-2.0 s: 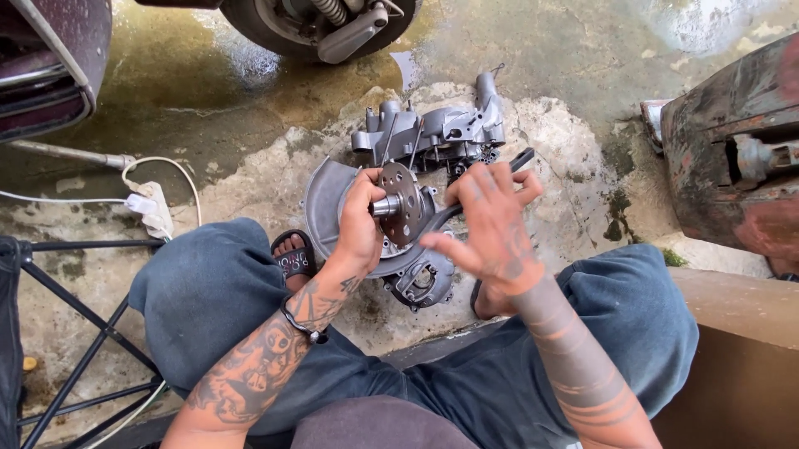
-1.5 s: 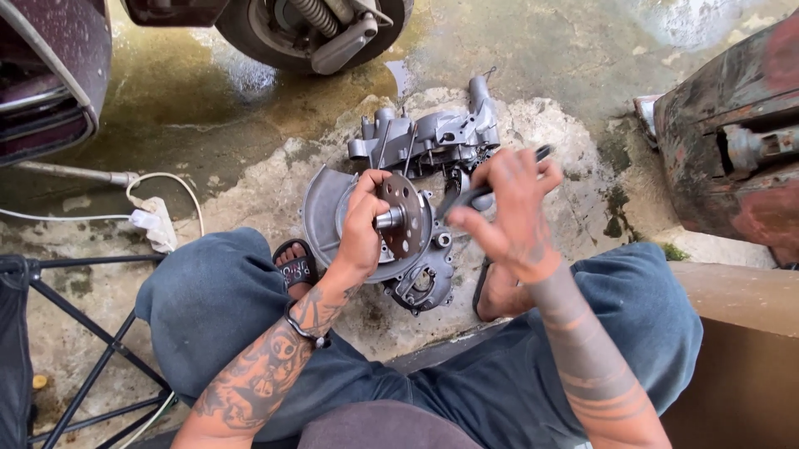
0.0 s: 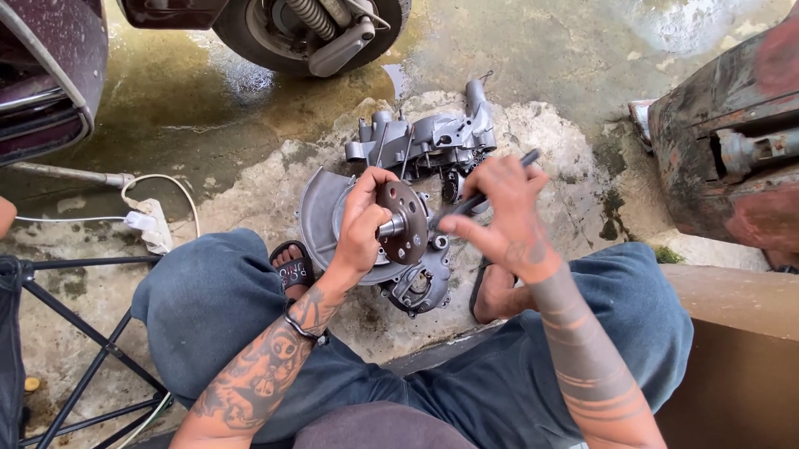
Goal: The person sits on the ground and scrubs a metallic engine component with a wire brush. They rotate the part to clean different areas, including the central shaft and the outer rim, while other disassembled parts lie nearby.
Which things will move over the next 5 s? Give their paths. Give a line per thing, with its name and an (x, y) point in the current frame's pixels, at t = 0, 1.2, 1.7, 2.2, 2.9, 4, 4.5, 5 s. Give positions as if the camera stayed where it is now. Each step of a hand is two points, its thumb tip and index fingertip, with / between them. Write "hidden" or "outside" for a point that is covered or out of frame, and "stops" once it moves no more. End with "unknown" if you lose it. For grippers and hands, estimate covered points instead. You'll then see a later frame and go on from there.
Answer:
perforated metal disc with shaft: (402, 222) (409, 230) (407, 233) (396, 212) (437, 175) (400, 201) (405, 202) (406, 216)
black wire brush: (484, 192) (487, 172) (487, 180) (452, 220) (486, 211) (452, 224) (499, 177) (498, 182)
left hand: (386, 218)/(399, 191) (391, 211)/(406, 191) (397, 220)/(407, 187) (381, 188)/(387, 160) (403, 163)/(411, 156) (385, 157)/(394, 169) (394, 157)/(401, 170) (400, 168)/(407, 180)
right hand: (437, 228)/(467, 199) (433, 196)/(459, 182) (443, 196)/(466, 191) (447, 246)/(423, 193) (462, 186)/(463, 184) (448, 233)/(445, 220) (457, 190)/(472, 187) (460, 194)/(471, 193)

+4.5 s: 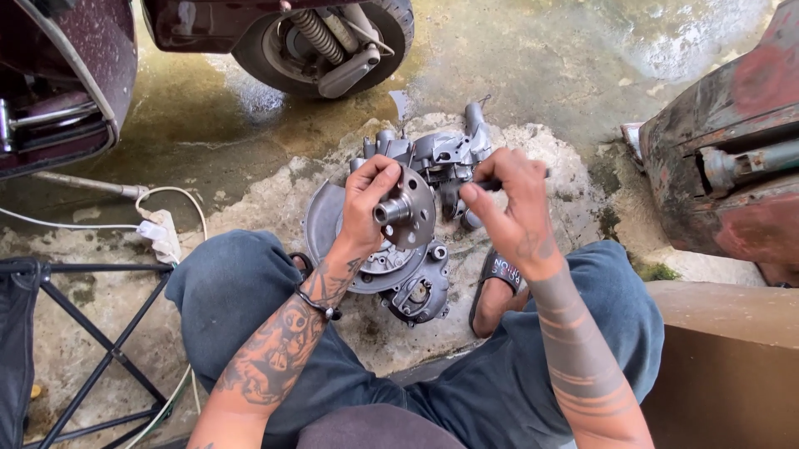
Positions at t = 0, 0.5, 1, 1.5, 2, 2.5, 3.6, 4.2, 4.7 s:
perforated metal disc with shaft: (406, 208) (406, 221) (408, 224) (411, 225) (413, 231) (412, 231) (413, 184) (401, 194) (403, 205)
black wire brush: (492, 185) (491, 190) (493, 196) (500, 194) (492, 201) (488, 195) (443, 213) (502, 183) (508, 179)
left hand: (396, 166)/(402, 179) (402, 176)/(407, 187) (407, 179)/(412, 188) (412, 182)/(417, 193) (416, 189)/(421, 200) (416, 188)/(421, 199) (389, 169)/(397, 167) (379, 176)/(393, 164) (381, 185)/(405, 170)
right hand: (453, 195)/(468, 195) (457, 200)/(467, 200) (458, 208)/(469, 205) (465, 215)/(479, 204) (451, 228)/(472, 212) (451, 204)/(472, 196) (424, 207)/(432, 202) (470, 186)/(471, 183) (470, 182)/(480, 176)

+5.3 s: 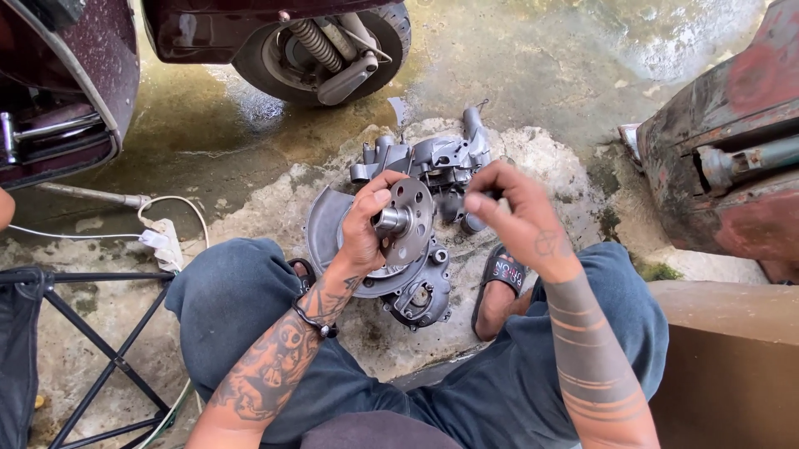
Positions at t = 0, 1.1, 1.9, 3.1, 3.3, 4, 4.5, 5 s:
perforated metal disc with shaft: (404, 221) (409, 235) (409, 219) (404, 212) (403, 213) (400, 211) (389, 199) (403, 206)
black wire brush: (491, 196) (494, 184) (449, 197) (486, 201) (484, 208) (485, 201) (429, 218) (435, 218)
left hand: (386, 198)/(411, 186) (402, 217)/(419, 190) (412, 195)/(402, 170) (383, 186)/(402, 170) (383, 188)/(402, 172) (378, 186)/(399, 168) (359, 164)/(402, 169) (376, 176)/(406, 178)
right hand: (461, 195)/(466, 193) (458, 189)/(468, 186) (422, 209)/(425, 204) (470, 193)/(465, 195) (471, 194)/(463, 197) (465, 191)/(464, 194) (425, 219)/(426, 209) (427, 220)/(431, 213)

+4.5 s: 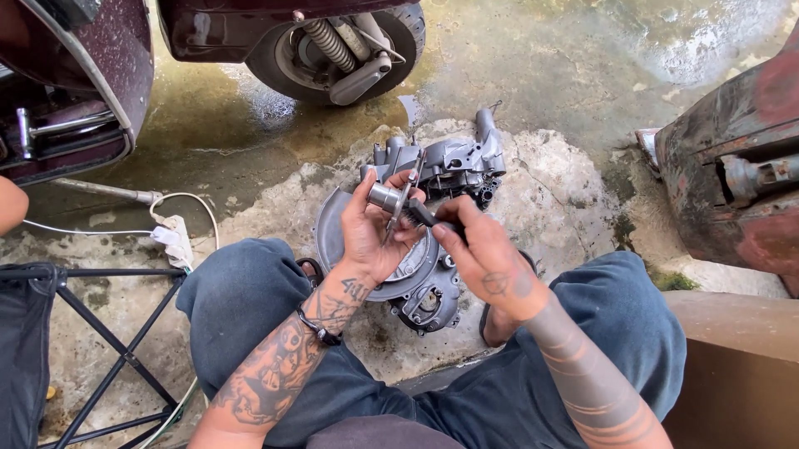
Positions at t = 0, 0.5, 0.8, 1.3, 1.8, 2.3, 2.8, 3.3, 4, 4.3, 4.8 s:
perforated metal disc with shaft: (399, 205) (413, 212) (413, 221) (415, 213) (425, 223) (409, 202) (416, 243) (383, 265) (354, 254) (360, 241) (383, 250)
black wire brush: (441, 226) (446, 225) (464, 270) (433, 238) (481, 277) (616, 218) (482, 252) (483, 299) (533, 324) (539, 371) (506, 374)
left hand: (369, 170)/(413, 175) (386, 181)/(417, 183) (389, 181)/(434, 192) (412, 186)/(444, 189) (431, 202)/(452, 193) (396, 185)/(449, 185) (410, 223)/(442, 220) (376, 236)/(403, 216) (329, 246)/(332, 246) (338, 236)/(326, 241) (366, 246)/(356, 229)
right hand: (436, 227)/(438, 216) (438, 227)/(442, 220) (441, 239)/(431, 248) (438, 238)/(433, 240) (449, 240)/(447, 249) (616, 192)/(589, 197) (447, 249)/(449, 240) (486, 287)/(472, 301) (555, 293)/(519, 291) (551, 338)/(526, 331) (477, 345)/(466, 339)

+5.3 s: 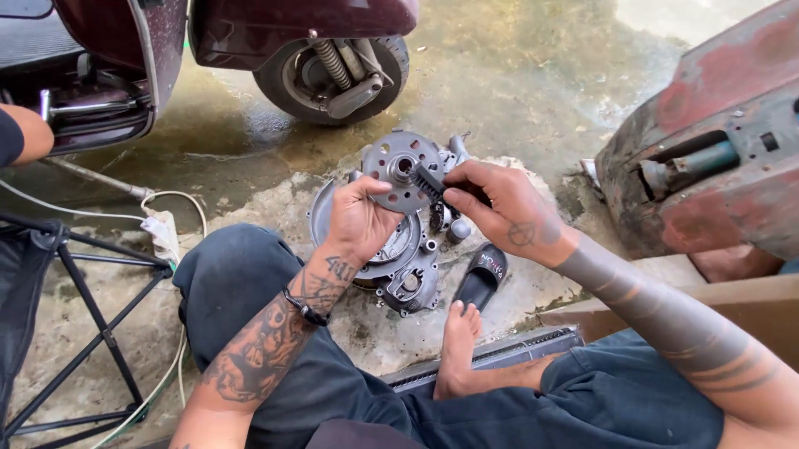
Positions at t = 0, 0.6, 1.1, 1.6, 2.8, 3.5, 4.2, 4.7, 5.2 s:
perforated metal disc with shaft: (402, 171) (434, 138) (438, 133) (437, 151) (440, 139) (423, 97) (447, 120) (453, 128) (456, 134)
black wire brush: (464, 201) (490, 159) (491, 152) (499, 163) (519, 137) (574, 126) (514, 131) (543, 123) (563, 113)
left hand: (393, 187)/(396, 156) (424, 151)/(441, 97) (437, 133)/(451, 92) (437, 180)/(434, 143) (442, 143)/(458, 91) (423, 128)/(421, 62) (437, 140)/(458, 77) (422, 88)/(470, 82) (427, 92)/(480, 92)
right hand: (449, 190)/(445, 182) (489, 159)/(483, 150) (486, 151)/(485, 147) (494, 165)/(494, 157) (504, 151)/(502, 132) (571, 106)/(557, 114) (495, 150)/(502, 129) (493, 147)/(497, 129) (503, 139)/(512, 124)

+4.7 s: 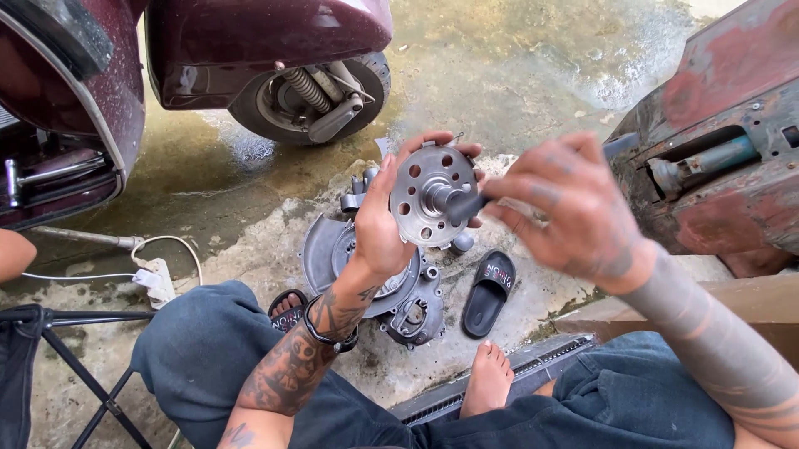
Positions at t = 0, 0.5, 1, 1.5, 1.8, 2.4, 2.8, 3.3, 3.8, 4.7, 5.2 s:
perforated metal disc with shaft: (433, 195) (438, 197) (442, 201) (426, 223) (425, 228) (422, 230) (416, 229) (418, 233) (415, 233) (425, 245) (426, 253)
black wire brush: (537, 178) (559, 163) (540, 173) (494, 193) (514, 183) (511, 178) (511, 183) (484, 216) (495, 195) (459, 204) (462, 191)
left hand: (392, 156)/(447, 138) (400, 156)/(461, 146) (409, 153)/(467, 155) (401, 187)/(445, 183) (398, 197)/(439, 190) (397, 197)/(443, 195) (391, 200)/(436, 194) (391, 204)/(437, 195) (390, 203)/(437, 196) (402, 213)/(441, 217) (409, 214)/(447, 221)
right hand: (483, 209)/(485, 187) (493, 197)/(502, 176) (484, 201)/(483, 177) (454, 221)/(451, 207) (468, 216)/(474, 203) (471, 204)/(475, 194) (466, 206)/(470, 194) (455, 232)/(455, 226) (454, 217)/(455, 210) (436, 217)/(429, 215) (433, 213)/(433, 209)

